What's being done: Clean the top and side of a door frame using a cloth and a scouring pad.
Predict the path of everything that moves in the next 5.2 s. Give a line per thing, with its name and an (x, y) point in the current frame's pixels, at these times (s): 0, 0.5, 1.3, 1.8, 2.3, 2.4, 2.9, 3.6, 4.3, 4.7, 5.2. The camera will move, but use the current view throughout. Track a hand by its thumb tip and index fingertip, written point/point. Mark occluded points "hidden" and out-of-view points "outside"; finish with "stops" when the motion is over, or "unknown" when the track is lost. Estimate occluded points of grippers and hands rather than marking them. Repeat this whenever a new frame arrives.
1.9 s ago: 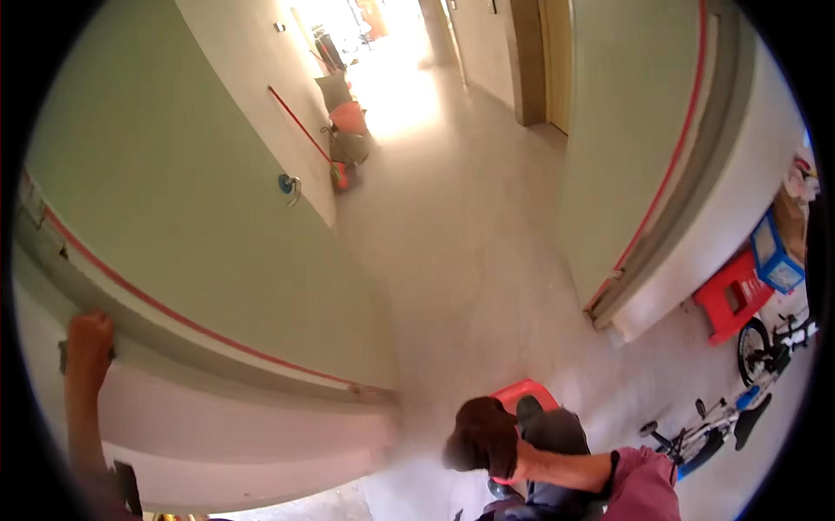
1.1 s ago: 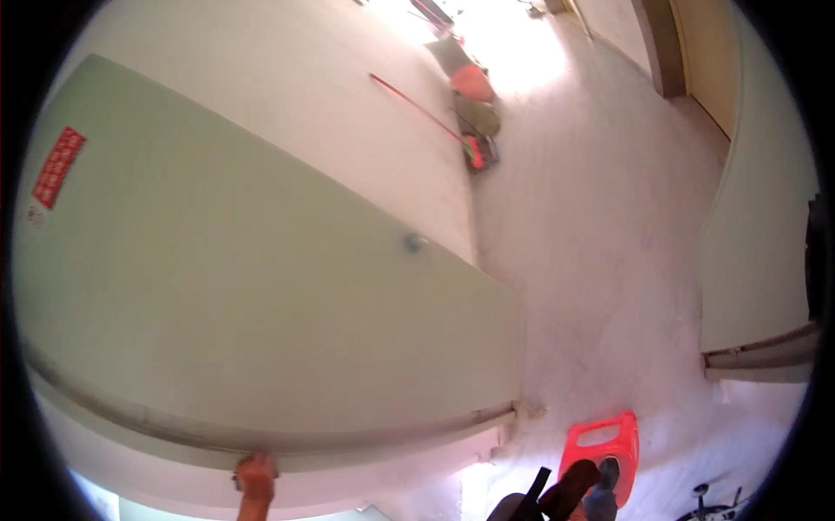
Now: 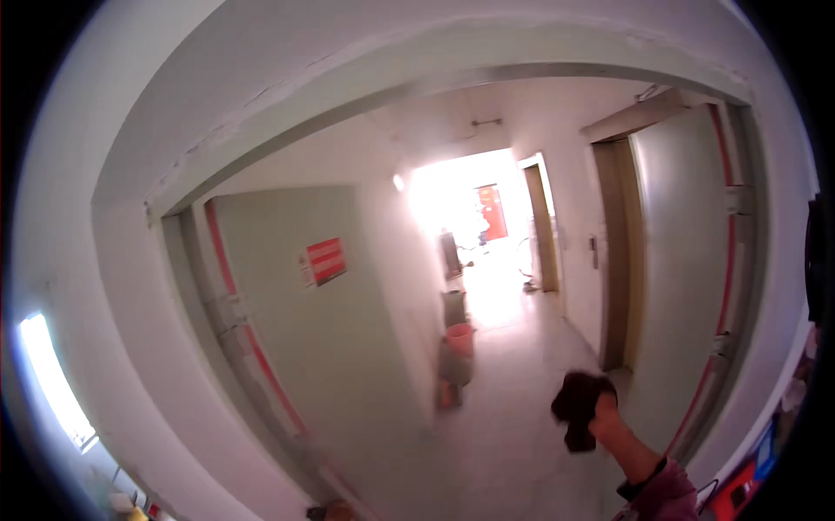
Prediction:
dark brown cloth: (581, 404) (629, 81) (708, 120) (728, 137) (727, 128) (731, 130) (705, 300) (732, 419) (689, 418) (688, 423) (673, 429)
steel wool scouring pad: (320, 513) hidden hidden (414, 289) (510, 32) (504, 31) (526, 44) (597, 44) (621, 20) (671, 57) (615, 29)
left hand: (341, 513)/(343, 510) (336, 511)/(337, 506) (347, 509)/(349, 502) (414, 295)/(419, 269) (488, 41)/(506, 18) (481, 45)/(503, 22) (505, 65)/(526, 42) (595, 57)/(606, 50) (592, 37)/(613, 30) (645, 58)/(659, 59) (588, 30)/(601, 20)
right hand: (588, 380)/(574, 379) (570, 101)/(571, 76) (707, 88)/(697, 70) (715, 87)/(721, 88) (708, 89)/(713, 83) (714, 92)/(720, 84) (709, 273)/(719, 261) (744, 400)/(735, 390) (705, 400)/(692, 390) (700, 416)/(692, 407) (657, 420)/(661, 420)

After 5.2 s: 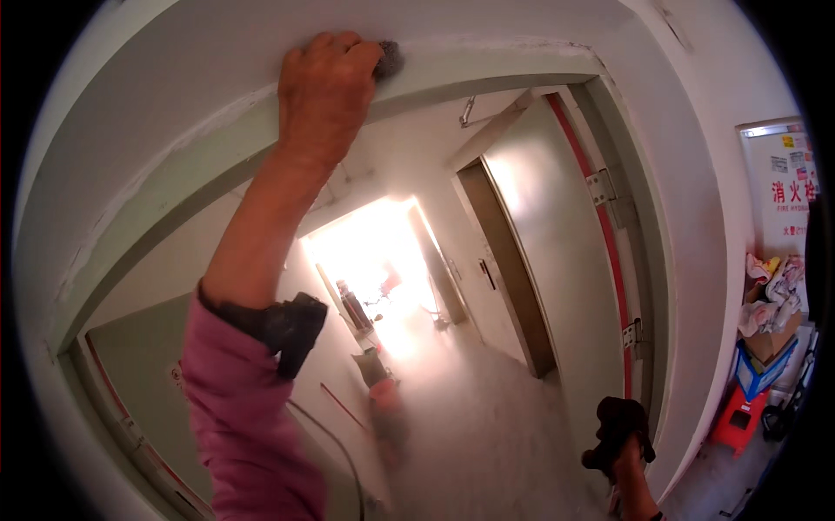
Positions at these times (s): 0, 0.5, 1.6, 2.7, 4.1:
dark brown cloth: (620, 430) (603, 448) (602, 454) (598, 447) (627, 470)
steel wool scouring pad: (384, 59) (461, 69) (354, 79) (395, 56) (512, 80)
left hand: (353, 74)/(363, 56) (432, 77)/(440, 74) (349, 88)/(355, 75) (367, 72)/(386, 46) (497, 86)/(506, 88)
right hand: (597, 430)/(602, 426) (610, 431)/(602, 438) (587, 449)/(592, 440) (604, 436)/(598, 438) (638, 454)/(624, 453)

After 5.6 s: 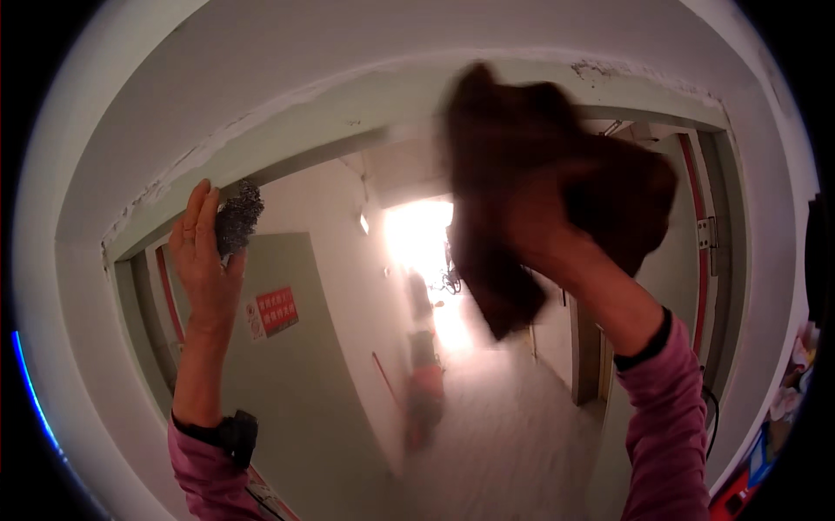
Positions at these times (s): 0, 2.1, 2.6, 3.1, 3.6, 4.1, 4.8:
dark brown cloth: (548, 176) (711, 415) (740, 235) (741, 250) (735, 298) stops
steel wool scouring pad: (237, 218) hidden hidden (349, 296) (690, 237) (715, 129) (717, 125)
right hand: (469, 176)/(459, 140) (708, 395)/(715, 398) (733, 212)/(736, 217) (738, 224)/(742, 222) (729, 289)/(733, 278) (739, 283)/(743, 273) (739, 277)/(737, 283)

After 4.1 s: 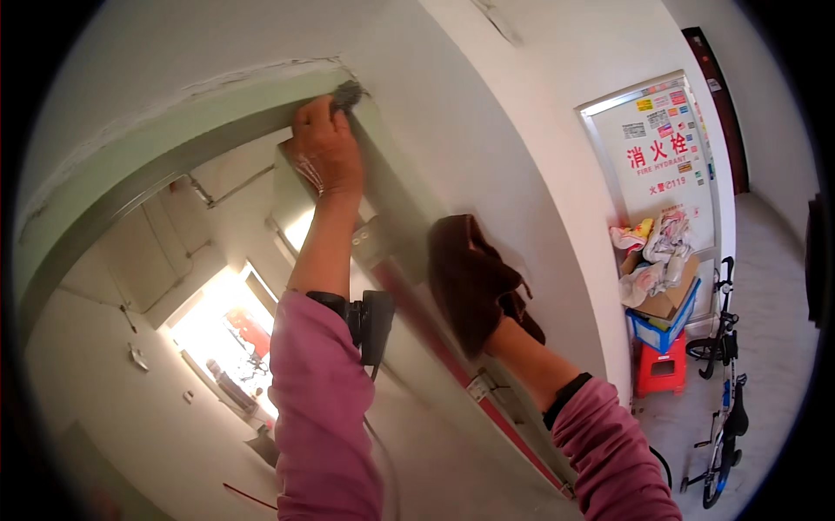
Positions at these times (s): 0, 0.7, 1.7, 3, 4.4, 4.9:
steel wool scouring pad: (344, 96) (349, 91) (363, 110) (352, 99) (340, 106) (327, 141)
left hand: (343, 107)/(331, 92) (354, 105)/(350, 90) (345, 122)/(356, 96) (338, 112)/(338, 113) (343, 113)/(331, 103) (312, 115)/(316, 119)
right hand: (468, 270)/(471, 252) (472, 255)/(473, 263) (469, 261)/(472, 276) (453, 259)/(458, 261) (489, 264)/(495, 269) (463, 264)/(464, 260)

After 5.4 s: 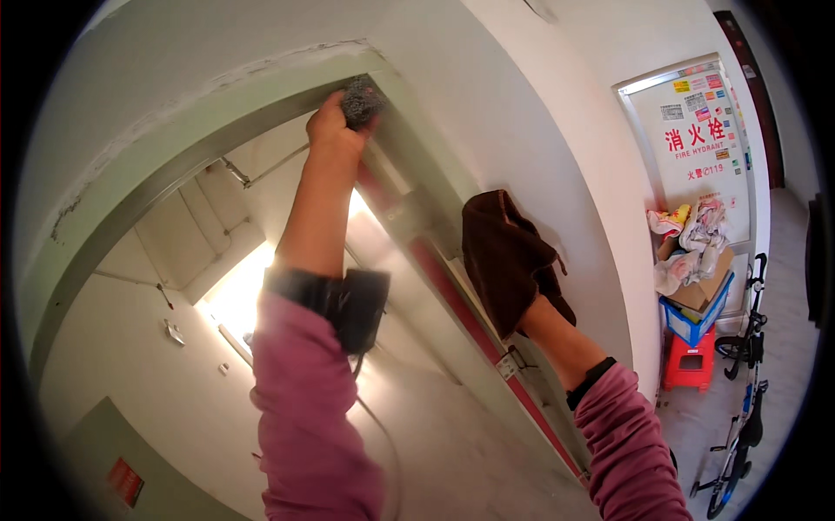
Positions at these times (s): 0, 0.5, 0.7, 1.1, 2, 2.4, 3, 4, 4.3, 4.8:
dark brown cloth: (509, 260) (523, 258) (523, 258) (522, 257) (529, 257) (542, 254) (529, 256) (519, 259) (512, 262) (509, 252)
steel wool scouring pad: (361, 103) (379, 99) (386, 101) (372, 110) (191, 217) (166, 202) (143, 210) (247, 143) (348, 93) (312, 393)
left hand: (339, 87)/(345, 87) (347, 87)/(364, 79) (355, 84)/(368, 78) (344, 90)/(353, 86) (154, 189)/(181, 174) (139, 184)/(170, 163) (140, 234)/(134, 211) (225, 145)/(230, 137) (325, 86)/(334, 84) (303, 403)/(300, 392)
right hand: (507, 245)/(511, 243) (508, 252)/(507, 244) (517, 244)/(523, 248) (519, 237)/(516, 229) (508, 235)/(511, 222) (521, 242)/(527, 234) (508, 235)/(511, 225) (501, 240)/(500, 222) (495, 243)/(493, 226) (501, 231)/(491, 211)

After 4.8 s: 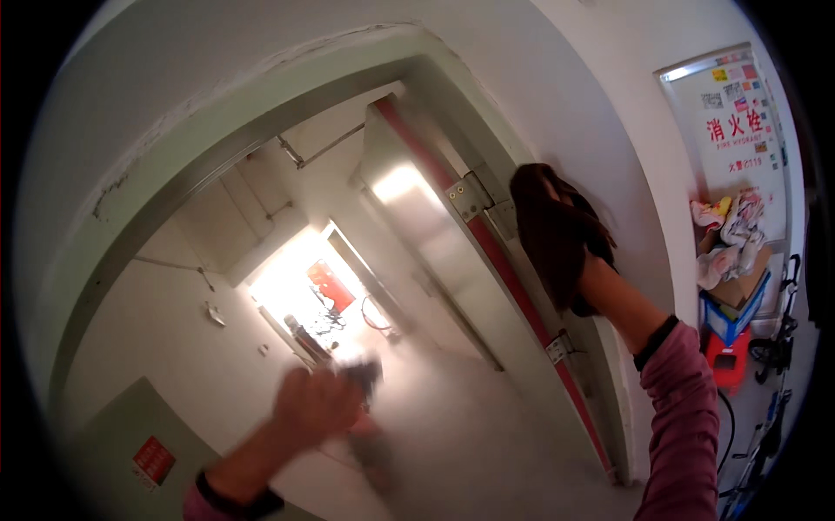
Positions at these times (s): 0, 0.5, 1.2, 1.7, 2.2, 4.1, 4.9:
dark brown cloth: (558, 234) (493, 120) (546, 167) (613, 344) (539, 174) (100, 317) hidden
steel wool scouring pad: (360, 378) hidden hidden hidden hidden hidden outside
left hand: (350, 387)/(348, 376) outside outside outside outside unknown
right hand: (551, 213)/(541, 192) (464, 94)/(440, 75) (508, 112)/(508, 91) (601, 327)/(610, 314) (522, 140)/(526, 122) (81, 294)/(66, 289) unknown

